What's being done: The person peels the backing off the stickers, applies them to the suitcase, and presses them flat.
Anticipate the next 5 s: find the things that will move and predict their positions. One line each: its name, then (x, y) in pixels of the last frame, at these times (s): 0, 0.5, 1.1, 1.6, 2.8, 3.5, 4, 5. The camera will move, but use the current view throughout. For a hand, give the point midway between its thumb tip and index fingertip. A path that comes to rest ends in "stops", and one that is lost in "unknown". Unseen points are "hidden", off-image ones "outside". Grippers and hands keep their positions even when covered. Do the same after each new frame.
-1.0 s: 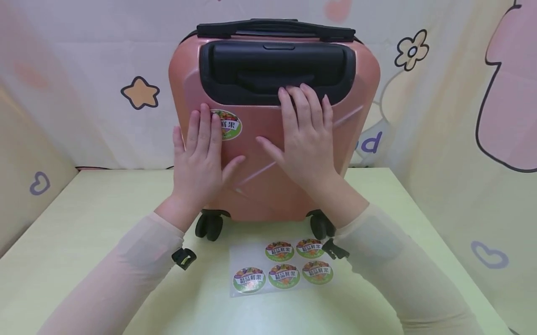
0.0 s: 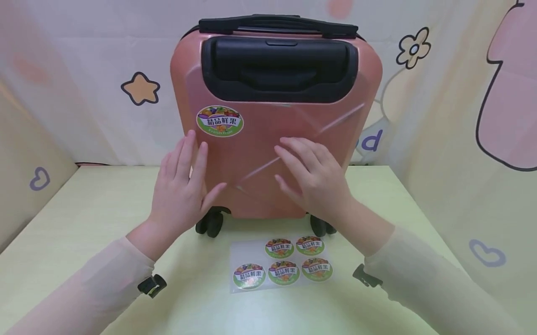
left hand: (222, 164) (221, 185) (231, 229) (237, 255) (234, 254) (244, 257) (247, 270) (247, 268)
right hand: (279, 163) (280, 195) (276, 239) (270, 262) (268, 270) (268, 270) (267, 271) (255, 268)

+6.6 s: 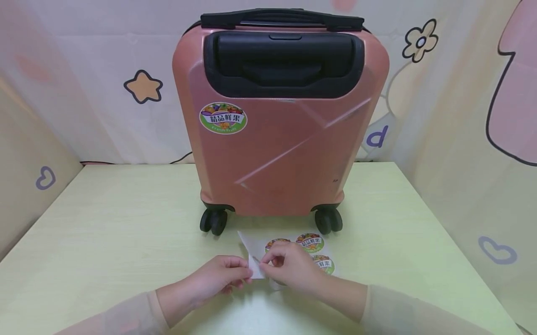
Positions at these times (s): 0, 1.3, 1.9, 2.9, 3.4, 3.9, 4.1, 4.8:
oval fruit sticker: (262, 262) (273, 256) (275, 255) (276, 254) (276, 250) (276, 239) (275, 236) (269, 226)
left hand: (257, 266) (246, 271) (243, 272) (240, 271) (238, 261) (261, 247) (268, 246) (259, 231)
right hand: (264, 262) (286, 246) (288, 246) (289, 244) (290, 241) (285, 234) (285, 235) (281, 233)

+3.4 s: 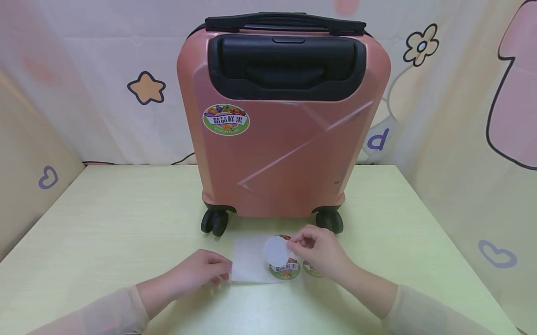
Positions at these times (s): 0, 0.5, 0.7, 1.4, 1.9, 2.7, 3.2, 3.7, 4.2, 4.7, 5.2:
oval fruit sticker: (277, 251) (277, 240) (276, 237) (270, 227) (272, 236) (286, 185) (286, 173) (286, 161) (287, 139) (286, 129) (283, 125)
left hand: (238, 262) (262, 248) (269, 247) (260, 232) (259, 233) (253, 160) (261, 140) (265, 107) (266, 109) (272, 117) (272, 115)
right hand: (290, 242) (286, 235) (287, 236) (282, 234) (287, 223) (306, 187) (307, 172) (308, 161) (307, 140) (305, 130) (302, 127)

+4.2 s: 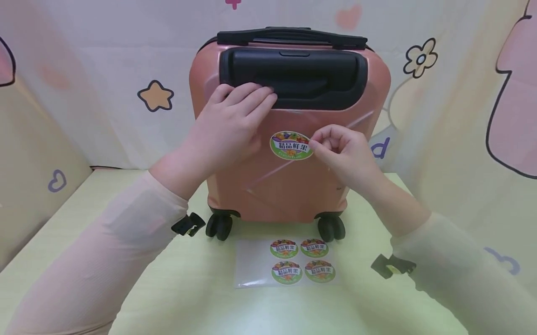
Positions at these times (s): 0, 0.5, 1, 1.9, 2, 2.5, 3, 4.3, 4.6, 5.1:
oval fruit sticker: (291, 145) (291, 136) (288, 132) stops
left hand: (272, 116) (277, 124) (277, 123) (276, 118) (276, 117) (276, 113) (277, 113) (280, 113) (282, 115) (286, 124)
right hand: (311, 147) (309, 137) stops

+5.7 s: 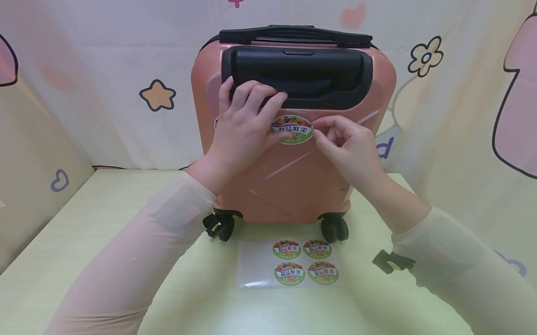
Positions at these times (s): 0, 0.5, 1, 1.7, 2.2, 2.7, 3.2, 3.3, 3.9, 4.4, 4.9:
left hand: (290, 119) (287, 108) (292, 122) (290, 114) (288, 109) (294, 121) (293, 116) (292, 115) (293, 113) (297, 121) (295, 118)

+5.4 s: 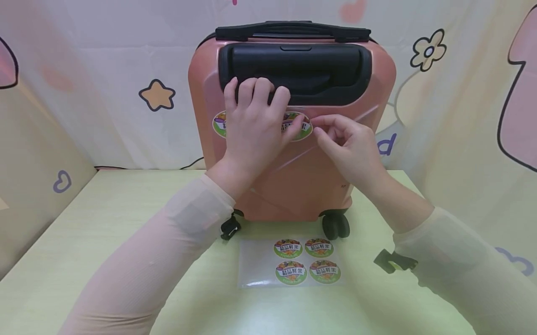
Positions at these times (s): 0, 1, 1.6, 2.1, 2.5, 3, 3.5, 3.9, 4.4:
left hand: (292, 109) (297, 113) (293, 105) (280, 103) (279, 102) (282, 99) (282, 100) (282, 103) (276, 173)
right hand: (313, 131) (326, 135) (309, 150) (289, 153) (302, 151) (269, 156) (292, 140) (307, 149) (300, 193)

